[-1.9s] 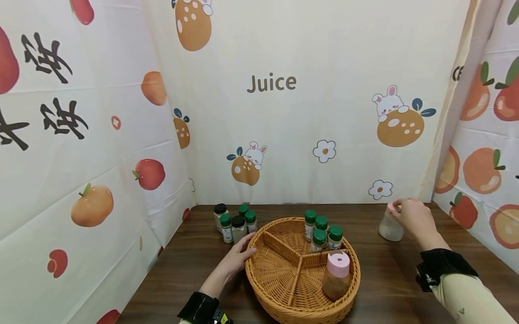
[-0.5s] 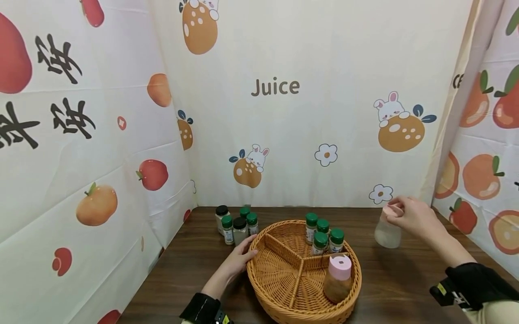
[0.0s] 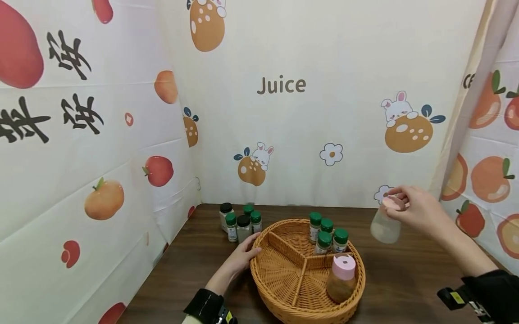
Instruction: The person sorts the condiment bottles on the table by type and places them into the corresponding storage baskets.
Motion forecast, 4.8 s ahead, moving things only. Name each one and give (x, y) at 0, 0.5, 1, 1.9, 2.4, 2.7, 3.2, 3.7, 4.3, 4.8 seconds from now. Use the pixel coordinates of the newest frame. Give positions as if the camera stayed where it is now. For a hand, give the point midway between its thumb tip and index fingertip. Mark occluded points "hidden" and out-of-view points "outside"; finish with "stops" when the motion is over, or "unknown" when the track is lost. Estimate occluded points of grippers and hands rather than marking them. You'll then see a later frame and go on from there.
frosted bottle with peach-pink cap: (387, 221) (354, 221) (323, 233) (316, 258) (318, 259) (318, 261) (320, 283) (319, 285) (302, 292) (302, 292)
right hand: (389, 204) (356, 203) (325, 217) (317, 247) (319, 248) (320, 251) (321, 273) (317, 277) (303, 235) (281, 214)

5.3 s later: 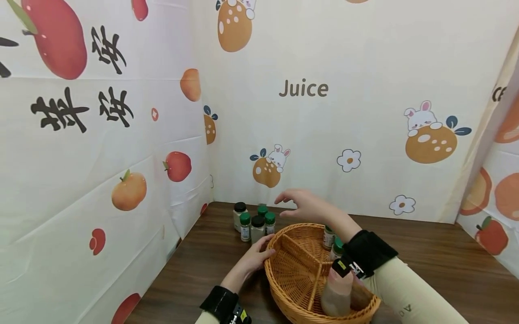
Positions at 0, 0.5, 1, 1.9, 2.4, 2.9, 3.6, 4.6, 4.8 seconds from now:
square spice jar with black lid: (258, 229) (258, 229) (258, 229) (257, 230) (256, 226) (261, 216) (280, 225) (283, 244) (283, 245)
right hand: (277, 210) (260, 212) (255, 217) (253, 224) (253, 215) (259, 205) (278, 214) (281, 233) (281, 235)

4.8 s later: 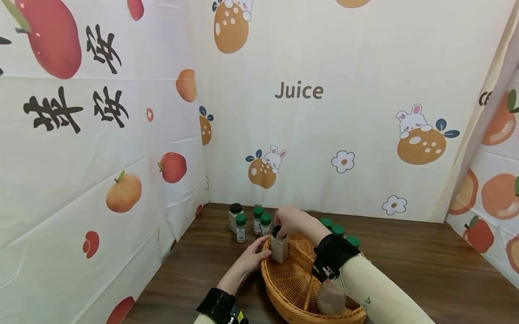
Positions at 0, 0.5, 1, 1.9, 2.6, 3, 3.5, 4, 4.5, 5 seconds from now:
small spice bottle with green cap: (241, 229) (241, 229) (241, 229) (241, 229) (249, 231) (261, 218) (287, 205) (317, 217) (324, 238) (324, 241)
right hand: (277, 236) (276, 234) (262, 223) (239, 219) (247, 223) (260, 208) (286, 197) (315, 209) (322, 232) (324, 239)

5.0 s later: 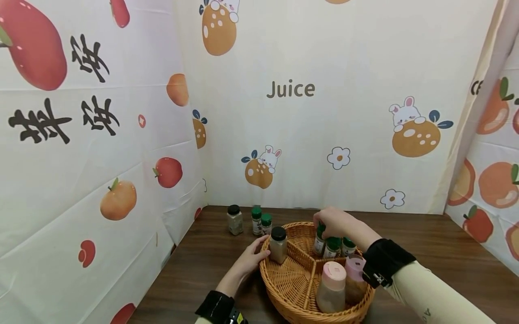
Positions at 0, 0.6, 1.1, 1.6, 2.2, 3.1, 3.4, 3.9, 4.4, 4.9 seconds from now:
small spice bottle with green cap: (266, 225) (266, 225) (266, 225) (266, 225) (265, 223) (291, 207) (311, 219) (309, 228) stops
right hand: (321, 236) (315, 231) (296, 204) (271, 205) (263, 220) (291, 200) (307, 210) (309, 221) (300, 208) (266, 206)

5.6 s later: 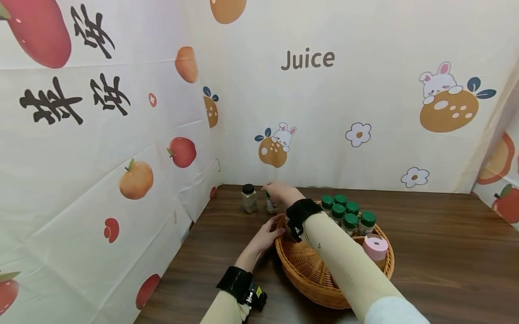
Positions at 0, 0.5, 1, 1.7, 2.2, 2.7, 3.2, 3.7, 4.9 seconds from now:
small spice bottle with green cap: (271, 202) (277, 202) (294, 188) (315, 200) (314, 207) stops
right hand: (267, 195) (275, 194) (292, 179) (313, 192) (313, 199) (313, 197) (302, 191) (272, 187) (241, 187)

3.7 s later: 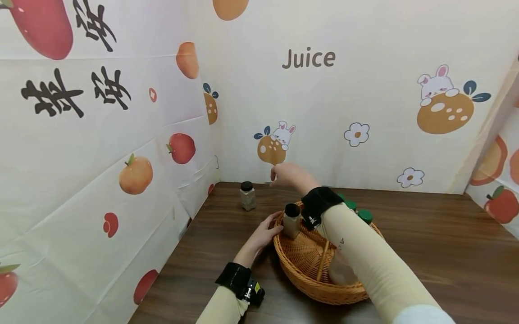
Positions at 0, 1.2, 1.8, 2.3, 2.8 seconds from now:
right hand: (272, 185) (240, 185) (244, 193) (245, 191) (251, 180)

